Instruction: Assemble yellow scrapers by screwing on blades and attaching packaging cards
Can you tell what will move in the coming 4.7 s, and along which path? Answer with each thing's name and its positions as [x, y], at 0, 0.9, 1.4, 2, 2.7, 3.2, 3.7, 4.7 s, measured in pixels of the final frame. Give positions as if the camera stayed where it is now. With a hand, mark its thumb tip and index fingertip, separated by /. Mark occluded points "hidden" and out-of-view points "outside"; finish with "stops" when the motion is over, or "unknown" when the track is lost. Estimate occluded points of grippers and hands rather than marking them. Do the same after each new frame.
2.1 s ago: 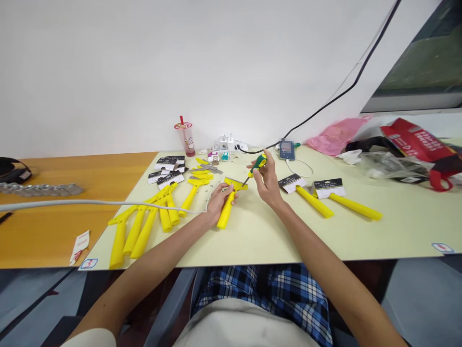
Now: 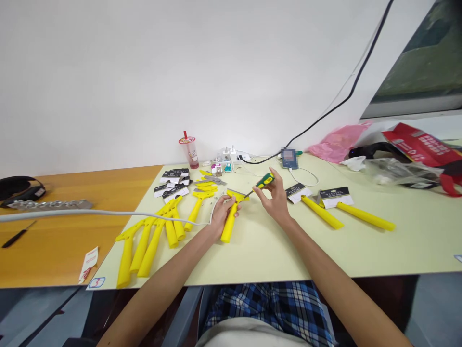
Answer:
green and yellow screwdriver: [263, 183] [269, 189] [271, 188] [189, 152] [180, 167] [178, 156] [270, 200] [270, 200]
yellow scraper with blade: [231, 217] [235, 215] [235, 213] [227, 207] [235, 218] [234, 220] [238, 215] [232, 214]
black and white packaging card: hidden hidden hidden hidden hidden [165, 152] [262, 183] [257, 196]
left hand: [239, 196]/[230, 198] [242, 194]/[235, 200] [244, 192]/[237, 198] [232, 186]/[228, 193] [245, 197]/[243, 198] [246, 198]/[244, 203] [248, 194]/[239, 197] [238, 193]/[230, 194]
right hand: [254, 188]/[268, 167] [263, 193]/[278, 178] [264, 196]/[279, 179] [185, 155]/[191, 155] [176, 173]/[186, 170] [180, 161]/[179, 157] [282, 206]/[269, 193] [278, 204]/[265, 190]

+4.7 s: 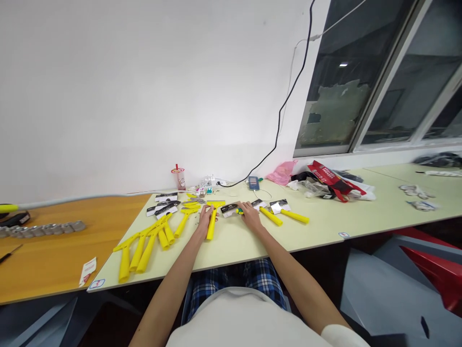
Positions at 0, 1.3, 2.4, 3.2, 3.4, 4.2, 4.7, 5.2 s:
green and yellow screwdriver: [240, 211] [237, 220] [240, 215] [237, 218] [238, 217] [246, 213] [248, 204] [243, 170]
yellow scraper with blade: [212, 221] [222, 200] [236, 225] [236, 226] [237, 226] [237, 197] [239, 189] [236, 157]
black and white packaging card: [230, 209] [228, 212] [229, 215] [227, 217] [228, 216] [231, 181] [236, 167] [230, 147]
left hand: [216, 204]/[210, 207] [219, 194]/[216, 190] [225, 208]/[224, 208] [227, 209]/[226, 211] [225, 205]/[226, 211] [230, 180]/[224, 173] [228, 158]/[227, 156] [220, 155]/[214, 151]
right hand: [245, 213]/[236, 204] [243, 221]/[233, 210] [242, 217]/[240, 211] [234, 218]/[236, 214] [235, 218]/[236, 214] [234, 210]/[235, 212] [234, 202]/[238, 205] [231, 167]/[235, 169]

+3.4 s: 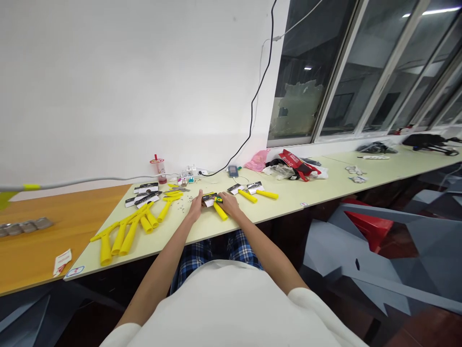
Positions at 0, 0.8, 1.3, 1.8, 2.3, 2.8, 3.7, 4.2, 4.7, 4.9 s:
green and yellow screwdriver: [219, 200] [224, 192] [226, 183] [220, 153] [207, 153] [208, 159] [207, 151] stops
yellow scraper with blade: [218, 207] [216, 179] [218, 172] [213, 143] [203, 145] [199, 150] [202, 156] [201, 144] [202, 147] [201, 148]
black and white packaging card: [209, 200] [210, 164] [214, 151] [207, 133] [203, 136] [198, 137] [195, 140] stops
left hand: [206, 189]/[208, 195] [208, 162]/[203, 157] [205, 142]/[205, 141] [198, 140]/[193, 137] [196, 140]/[194, 141] [193, 139]/[191, 140] [195, 142]/[195, 144] [180, 138]/[194, 138] [201, 142]/[197, 141] [198, 143]/[195, 141]
right hand: [216, 201]/[217, 197] [213, 189]/[215, 193] [213, 182]/[217, 185] [209, 151]/[213, 154] [198, 154]/[198, 151] [200, 161]/[200, 158] [198, 150]/[197, 145] [201, 144]/[205, 143] [198, 149]/[208, 139] [196, 150]/[208, 139]

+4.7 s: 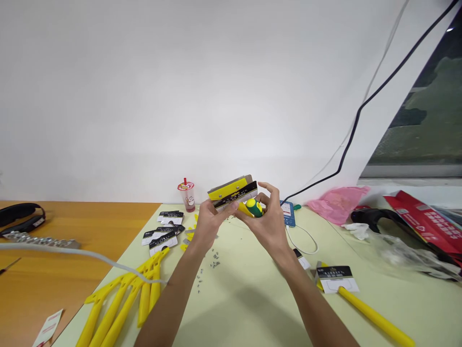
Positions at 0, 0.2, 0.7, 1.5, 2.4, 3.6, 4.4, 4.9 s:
green and yellow screwdriver: [254, 207] [251, 208] [245, 218] [247, 212] [247, 212] [317, 211] [315, 209] [314, 207]
yellow scraper with blade: [243, 205] [239, 206] [233, 223] [238, 199] [237, 205] [284, 284] [278, 284] [278, 284]
black and white packaging card: [234, 195] [230, 192] [225, 187] [230, 185] [229, 187] [271, 252] [269, 256] [269, 256]
left hand: [240, 203]/[235, 189] [236, 203]/[231, 188] [226, 193]/[223, 183] [235, 208]/[237, 190] [232, 195]/[229, 188] [276, 252]/[266, 250] [158, 290]/[136, 315] [180, 270]/[176, 271]
right hand: [235, 208]/[257, 184] [230, 210]/[257, 182] [225, 221]/[226, 208] [251, 206]/[239, 189] [232, 209]/[238, 210] [302, 214]/[314, 226] unknown

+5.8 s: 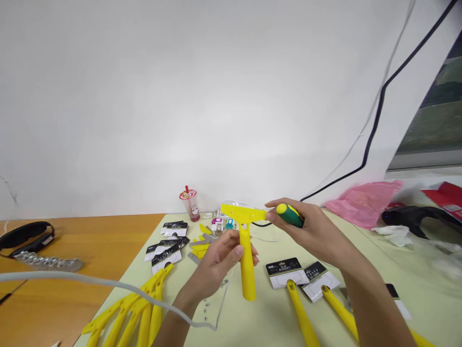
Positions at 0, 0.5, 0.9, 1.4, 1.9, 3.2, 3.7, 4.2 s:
green and yellow screwdriver: [289, 215] [311, 212] [310, 212] [321, 208] [271, 222] [260, 228] [303, 208] [301, 209]
yellow scraper handle: [245, 246] [278, 229] [283, 232] [303, 231] [258, 247] [246, 256] [267, 232] [278, 238]
grey metal blade: hidden hidden hidden [213, 214] [245, 222] [235, 231] [256, 202] [261, 208]
left hand: [244, 244]/[251, 244] [219, 231]/[218, 228] [207, 245]/[200, 240] [211, 219]/[209, 219] [239, 226]/[241, 220] [231, 235]/[236, 231] [209, 227]/[207, 225] [216, 243]/[215, 238]
right hand: [266, 216]/[266, 213] [285, 214]/[300, 223] [287, 215]/[311, 227] [303, 210]/[314, 221] [255, 224]/[258, 229] [243, 231]/[254, 240] [275, 206]/[281, 210] [277, 208]/[287, 217]

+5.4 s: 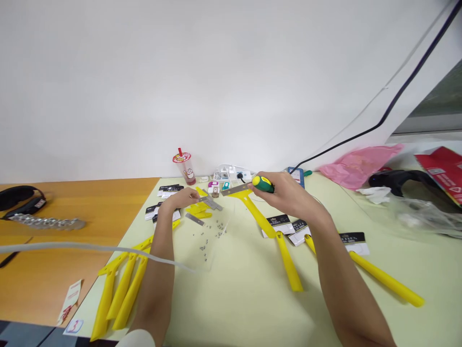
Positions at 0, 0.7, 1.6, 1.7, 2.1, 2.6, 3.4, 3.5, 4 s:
green and yellow screwdriver: [263, 184] [267, 181] [249, 186] [249, 186] [252, 184] [254, 183] [258, 181] [260, 180] [253, 179]
yellow scraper handle: [255, 210] [258, 208] [243, 217] [243, 217] [245, 214] [245, 212] [244, 220] [243, 220] [249, 211]
grey metal blade: [235, 189] [240, 185] [223, 195] [223, 195] [226, 191] [229, 189] [234, 188] [236, 186] hidden
yellow plastic clamp plate: hidden [200, 207] [201, 170] [204, 168] [199, 171] [207, 182] [229, 182] [231, 182] [227, 179]
left hand: [201, 202]/[198, 202] [198, 211]/[194, 206] [201, 178]/[198, 164] [201, 175]/[199, 163] [198, 168]/[194, 163] [216, 183]/[209, 157] [233, 187]/[234, 181] [233, 186]/[235, 179] [236, 185]/[232, 181]
right hand: [252, 188]/[264, 193] [257, 185]/[268, 190] [236, 189]/[252, 196] [237, 188]/[253, 195] [239, 187]/[250, 195] [240, 184]/[253, 192] [236, 184]/[249, 193] [237, 182]/[251, 192] [233, 179]/[249, 188]

